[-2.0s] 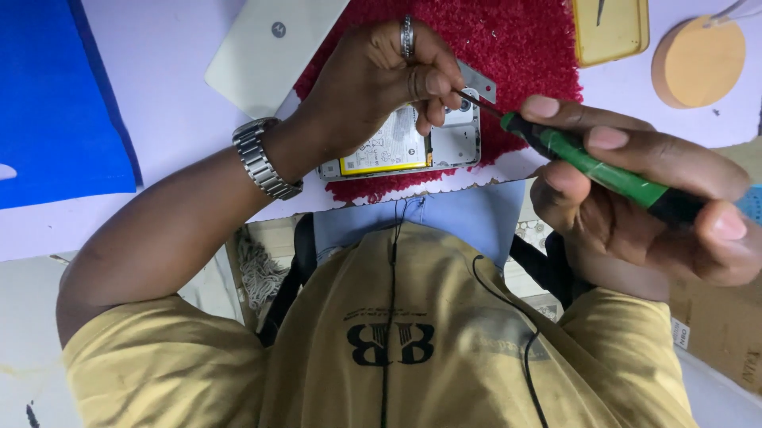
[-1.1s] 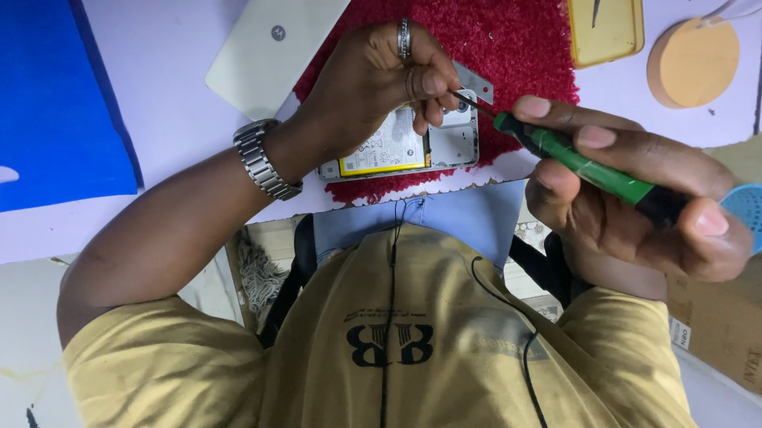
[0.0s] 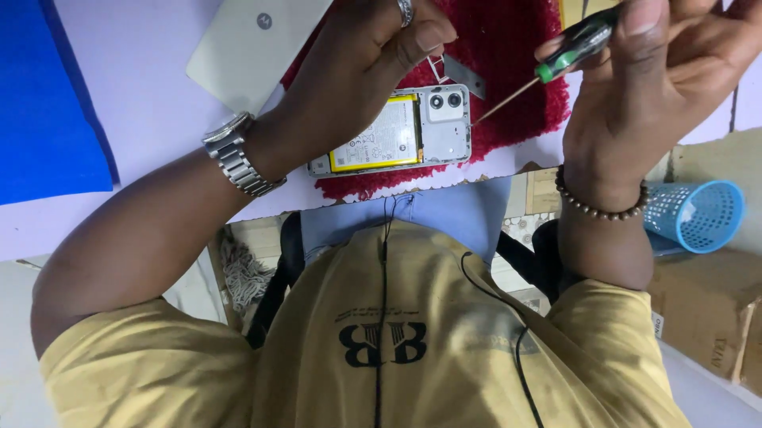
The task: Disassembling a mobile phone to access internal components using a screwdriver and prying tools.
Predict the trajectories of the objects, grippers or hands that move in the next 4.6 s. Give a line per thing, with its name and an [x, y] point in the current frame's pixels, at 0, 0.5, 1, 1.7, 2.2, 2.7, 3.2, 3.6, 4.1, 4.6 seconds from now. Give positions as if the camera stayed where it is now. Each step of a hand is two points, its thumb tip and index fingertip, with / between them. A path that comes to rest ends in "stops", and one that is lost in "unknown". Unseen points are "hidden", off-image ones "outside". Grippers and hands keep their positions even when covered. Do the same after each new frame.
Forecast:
green and black screwdriver: [566, 58] [590, 66] [569, 103] [555, 83] [539, 89] [513, 118] [517, 116] [522, 109] [517, 107] [523, 109]
left hand: [439, 29]/[451, 39] [449, 56]/[446, 63] [438, 99]/[443, 85] [439, 95]/[439, 89] [438, 98]/[438, 92] [438, 100]/[437, 90] [437, 100]/[425, 94] [438, 98]/[432, 94] [442, 96]/[419, 100] [437, 97]/[428, 97]
right hand: [651, 14]/outside [684, 4]/outside [574, 99]/[686, 69] [548, 80]/[635, 46] [535, 98]/[622, 55] [488, 132]/[504, 113] [486, 130]/[496, 102] [481, 125]/[498, 94] [517, 110]/[532, 63] [490, 123]/[520, 85]

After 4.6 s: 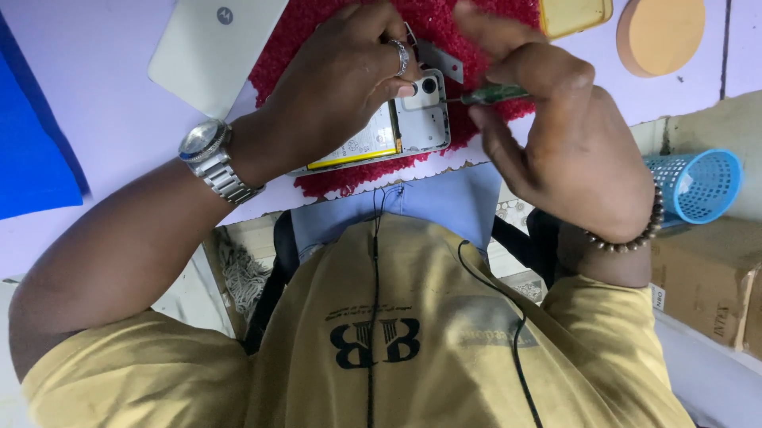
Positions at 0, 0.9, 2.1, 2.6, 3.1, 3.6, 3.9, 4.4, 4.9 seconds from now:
green and black screwdriver: [494, 94] [481, 96] [506, 75] [515, 59] [507, 68] [512, 68] [517, 70] [515, 104] [508, 80]
right hand: [462, 111]/[489, 69] [469, 105]/[494, 62] [459, 93]/[530, 40] [505, 83]/[542, 4] [495, 91]/[511, 24] [452, 100]/[505, 31] [485, 85]/[523, 15] [505, 99]/[556, 89] [517, 94]/[569, 51]

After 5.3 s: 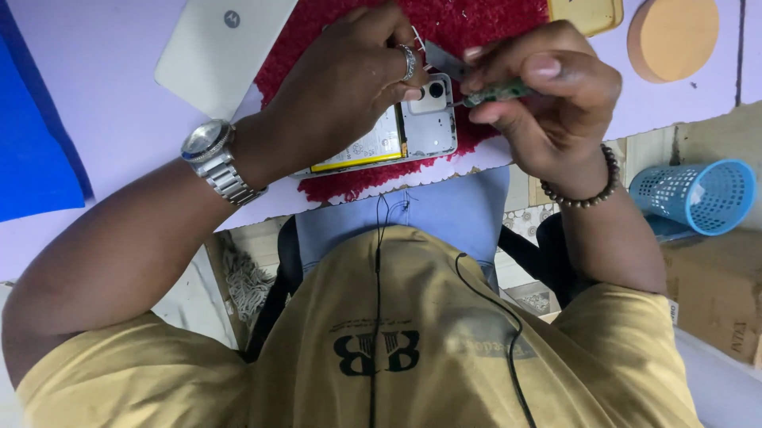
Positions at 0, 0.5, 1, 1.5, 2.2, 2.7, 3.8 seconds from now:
green and black screwdriver: [498, 93] [503, 92] [510, 73] [515, 75] [510, 59] [533, 43] hidden
left hand: [417, 93]/[412, 90] [417, 94]/[411, 93] [418, 93]/[410, 92] [418, 91]/[416, 88] [415, 92]/[410, 87] [431, 103]/[436, 75] [380, 36]/[406, 16]
right hand: [483, 110]/[530, 74] [508, 105]/[542, 75] [484, 94]/[561, 37] [505, 87]/[571, 41] [494, 79]/[571, 14] [515, 56]/[628, 13] unknown

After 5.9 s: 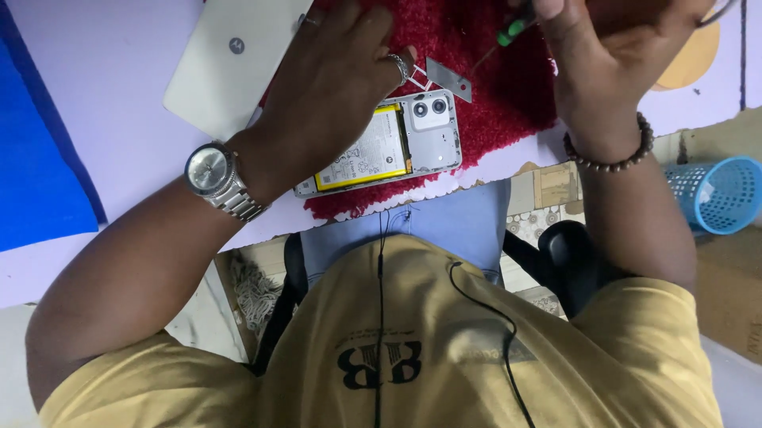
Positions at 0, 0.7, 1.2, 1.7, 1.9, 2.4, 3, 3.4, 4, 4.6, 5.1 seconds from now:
green and black screwdriver: [519, 26] [509, 39] [510, 36] [506, 42] [515, 50] [494, 76] [498, 56] [503, 58] [502, 54] [514, 37] outside
left hand: [396, 56]/[373, 78] [403, 52]/[362, 78] [405, 52]/[366, 73] [404, 52]/[367, 73] [400, 52]/[373, 63] [392, 61]/[370, 80] [405, 59]/[373, 76] [400, 59]/[367, 79] [393, 58]/[362, 83] [380, 65]/[369, 83] [390, 65]/[373, 81]
right hand: outside [530, 2]/outside [522, 7]/outside [519, 40]/outside [515, 67]/[599, 1] [477, 100]/[487, 31] [462, 82]/[513, 4] [457, 86]/[530, 3] [454, 85]/outside [460, 59]/outside outside

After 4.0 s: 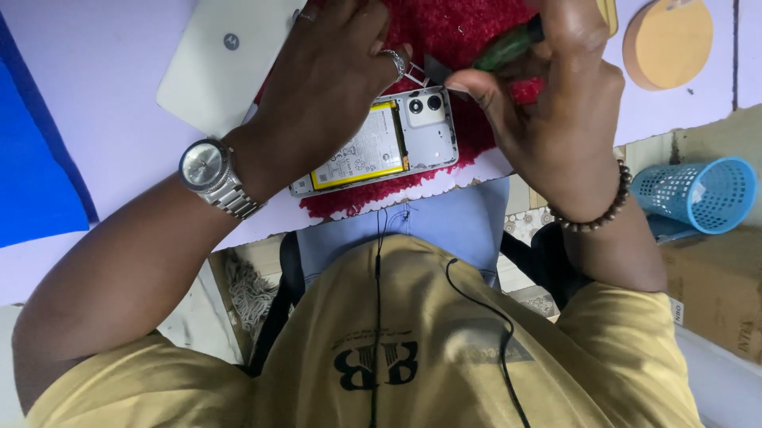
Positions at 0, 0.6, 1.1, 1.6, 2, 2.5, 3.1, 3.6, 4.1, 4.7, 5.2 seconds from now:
green and black screwdriver: [501, 51] [514, 34] outside outside outside outside [566, 53] [522, 38] [513, 40] [515, 41] [530, 36]
left hand: [392, 56]/[361, 81] [378, 62]/[367, 80] [388, 63]/[371, 78] [385, 55]/[370, 79] [394, 57]/[372, 76] [377, 62]/[366, 81] [407, 54]/[376, 70] [400, 57]/[375, 75] [387, 45]/[375, 54] [395, 46]/[371, 61] [407, 62]/[404, 45]
right hand: [453, 83]/outside [459, 56]/outside outside outside outside outside [526, 20]/outside [507, 20]/outside [497, 21]/outside [500, 26]/outside [520, 20]/outside

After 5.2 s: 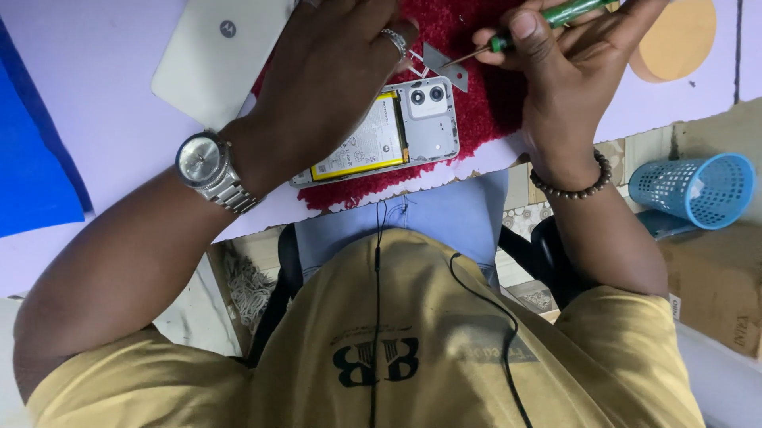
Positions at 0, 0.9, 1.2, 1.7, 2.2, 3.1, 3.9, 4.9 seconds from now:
green and black screwdriver: [529, 26] [543, 22] [518, 11] [538, 29] [579, 50] [564, 55] [550, 53] [545, 75]
left hand: [404, 53]/[401, 36] [396, 36]/[403, 28] [396, 43]/[393, 38] [380, 33]/[373, 55] [390, 37]/[388, 49] [388, 35]/[386, 47] [399, 28]/[369, 56] [388, 33]/[375, 50]
right hand: [519, 10]/outside [515, 17]/outside [464, 26]/[465, 6] [488, 43]/[497, 41] [530, 43]/[559, 21] [586, 20]/outside [571, 17]/outside [558, 40]/outside

